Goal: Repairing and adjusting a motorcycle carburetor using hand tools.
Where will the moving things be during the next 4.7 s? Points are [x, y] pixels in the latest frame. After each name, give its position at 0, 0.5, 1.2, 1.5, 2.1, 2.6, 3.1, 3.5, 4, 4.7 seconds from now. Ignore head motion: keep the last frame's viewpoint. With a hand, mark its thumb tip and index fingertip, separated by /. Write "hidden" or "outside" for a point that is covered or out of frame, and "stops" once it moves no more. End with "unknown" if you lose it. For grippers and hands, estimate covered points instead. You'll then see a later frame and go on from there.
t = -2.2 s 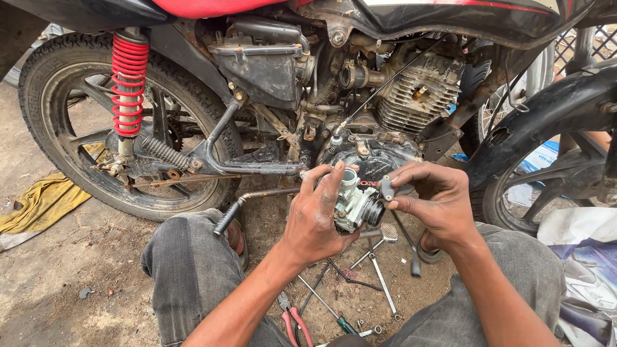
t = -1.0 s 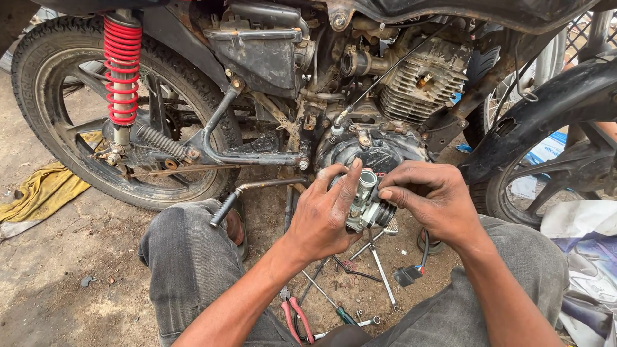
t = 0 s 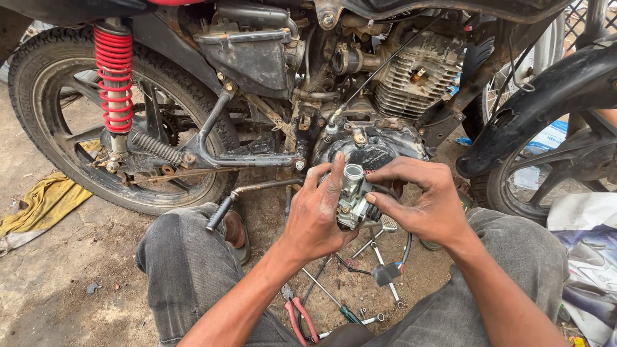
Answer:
black sensor with cable and connector: [368, 189] [370, 184] [366, 186] [362, 194] [360, 196] [358, 200] [363, 192] [379, 174] [369, 177] [366, 179]
left hand: [360, 227]/[341, 152] [362, 228]/[340, 151] [351, 217]/[343, 163] [353, 214]/[338, 159] [358, 219]/[333, 166] [356, 213]/[329, 170] [358, 211]/[330, 169] [355, 210]/[328, 152] [355, 222]/[332, 157] [350, 220]/[325, 153]
right hand: [370, 199]/[370, 177] [380, 192]/[375, 180] [368, 196]/[368, 180] [359, 203]/[369, 189] [358, 206]/[369, 194] [357, 208]/[372, 206] [363, 201]/[372, 190] [390, 170]/[388, 164] [376, 175]/[373, 171] [374, 181]/[372, 169]

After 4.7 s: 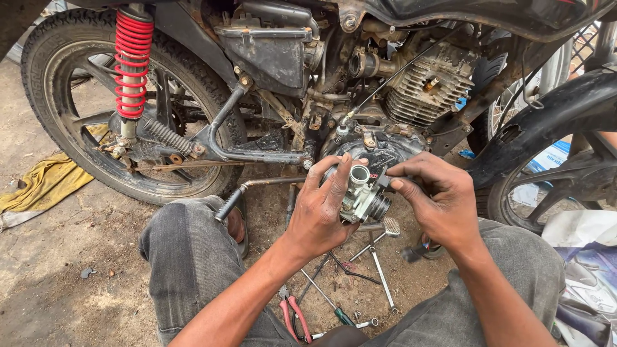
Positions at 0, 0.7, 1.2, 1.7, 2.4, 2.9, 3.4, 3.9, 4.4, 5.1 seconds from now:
silver carburetor: [360, 199] [361, 199] [360, 195] [359, 196] [355, 195] [355, 197] [355, 204] [355, 207] [358, 202] [356, 222]
black sensor with cable and connector: [384, 181] [374, 183] [377, 179] [381, 193] [372, 184] [368, 184] [367, 188] [365, 191] [361, 194] [363, 223]
left hand: [363, 221]/[348, 153] [368, 221]/[348, 146] [372, 221]/[344, 141] [363, 214]/[348, 148] [364, 215]/[344, 147] [369, 221]/[346, 144] [363, 236]/[353, 150] [362, 242]/[358, 154] [368, 230]/[358, 153] [371, 242]/[373, 190]
right hand: [391, 183]/[390, 172] [375, 186]/[376, 181] [385, 180]/[385, 173] [383, 194]/[387, 184] [369, 201]/[374, 185] [370, 190]/[376, 179] [367, 194]/[375, 186] [367, 197]/[374, 190] [362, 195]/[375, 191] [364, 233]/[383, 201]

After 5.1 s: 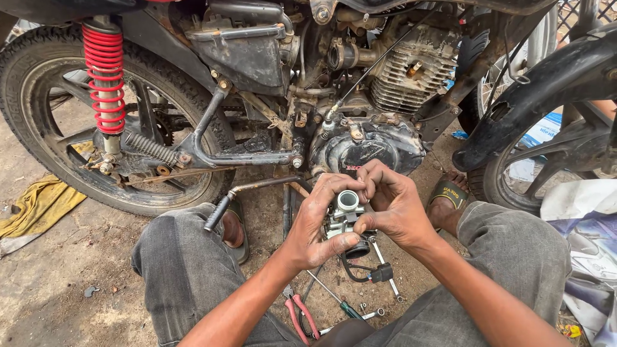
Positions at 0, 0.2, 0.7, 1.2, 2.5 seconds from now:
black sensor with cable and connector: [353, 221] [356, 225] [351, 221] [349, 209] [343, 209]
left hand: [359, 241]/[359, 187] [359, 245]/[364, 193] [353, 231]/[355, 193] [340, 217]/[349, 188] [333, 207]/[343, 190]
right hand: [354, 231]/[371, 197] [360, 236]/[373, 200] [358, 228]/[369, 200] [357, 209]/[363, 200] [359, 198]/[356, 188]

